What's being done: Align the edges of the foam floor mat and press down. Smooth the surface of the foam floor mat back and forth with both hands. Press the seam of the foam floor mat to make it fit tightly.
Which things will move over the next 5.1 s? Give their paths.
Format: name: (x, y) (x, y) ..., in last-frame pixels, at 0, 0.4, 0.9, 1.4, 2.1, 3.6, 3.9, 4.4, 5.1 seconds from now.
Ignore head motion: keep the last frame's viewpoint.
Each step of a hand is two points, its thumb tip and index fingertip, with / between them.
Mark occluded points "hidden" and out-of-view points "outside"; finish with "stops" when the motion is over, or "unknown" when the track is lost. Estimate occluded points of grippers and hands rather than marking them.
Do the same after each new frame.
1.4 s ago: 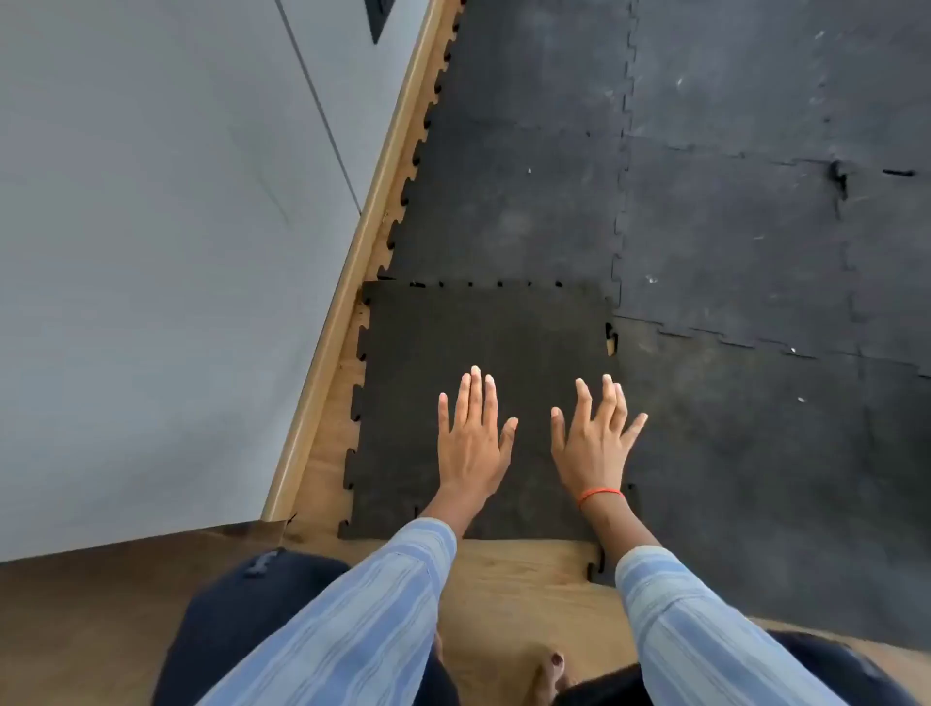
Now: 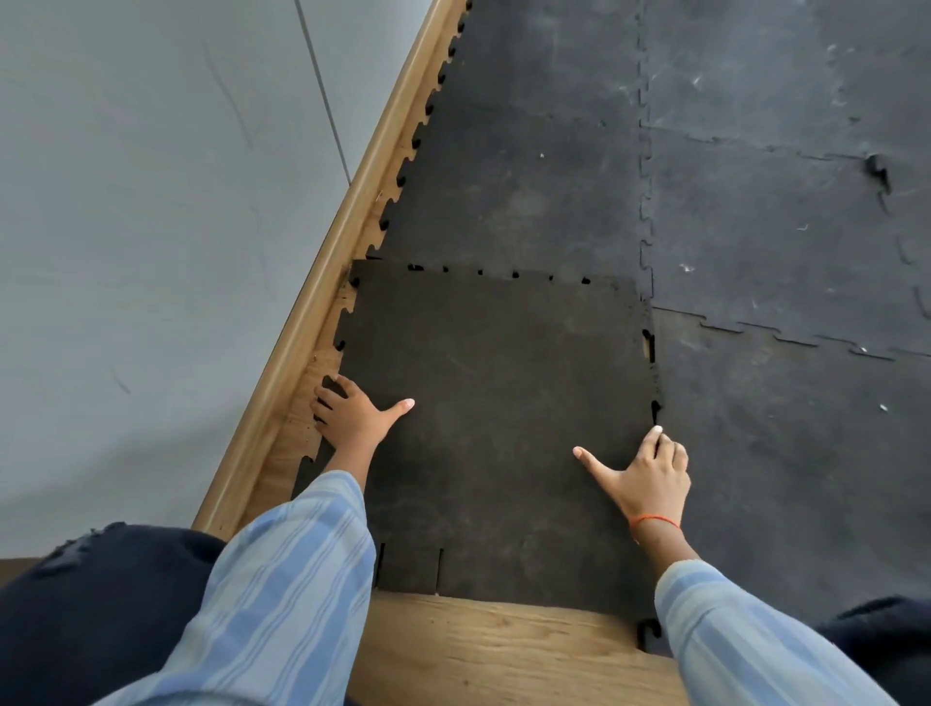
left hand: (411, 400)/(334, 374) (406, 396)/(331, 365) (418, 396)/(347, 366) (491, 409)/(424, 374) (491, 411)/(425, 374) (552, 348)/(518, 291) (562, 355)/(537, 287) (558, 356)/(535, 285) (557, 351)/(535, 298)
right hand: (578, 455)/(663, 436) (566, 471)/(650, 463) (577, 452)/(650, 447) (578, 461)/(642, 436) (608, 441)/(660, 427) (603, 348)/(641, 323) (591, 320)/(616, 290) (581, 320)/(610, 292) (591, 344)/(627, 319)

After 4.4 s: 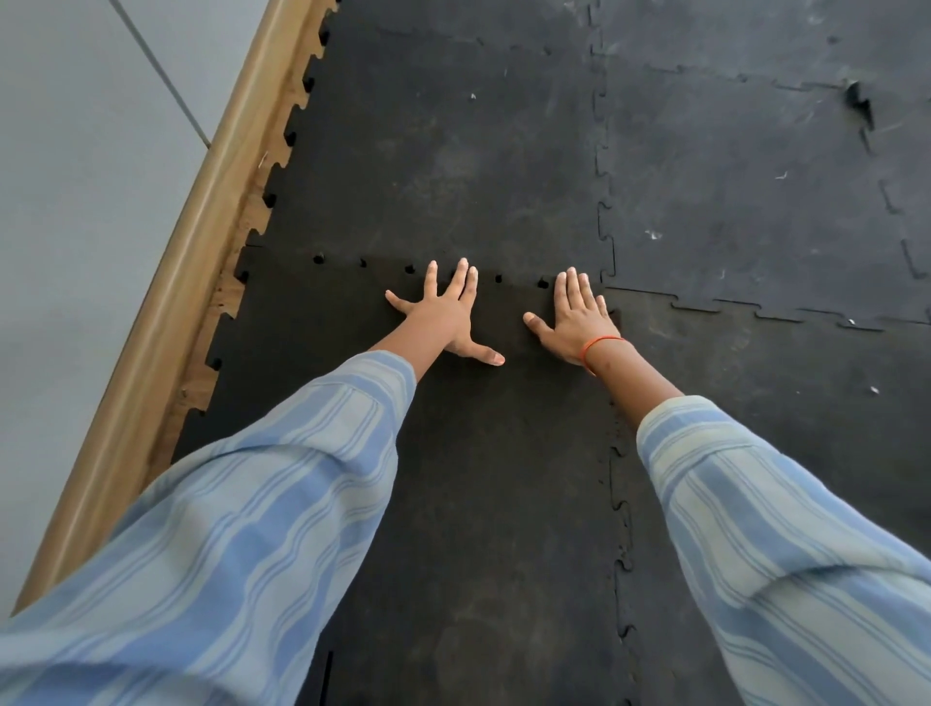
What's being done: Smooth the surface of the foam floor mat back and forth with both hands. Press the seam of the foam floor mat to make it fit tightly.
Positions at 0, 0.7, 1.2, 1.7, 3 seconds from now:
left hand: (503, 364)/(471, 271) (502, 357)/(471, 288) (460, 338)/(407, 271) (383, 328)/(316, 259) (478, 478)/(443, 426)
right hand: (529, 314)/(563, 274) (543, 344)/(585, 308) (529, 332)/(560, 295) (388, 306)/(389, 270) (575, 440)/(612, 412)

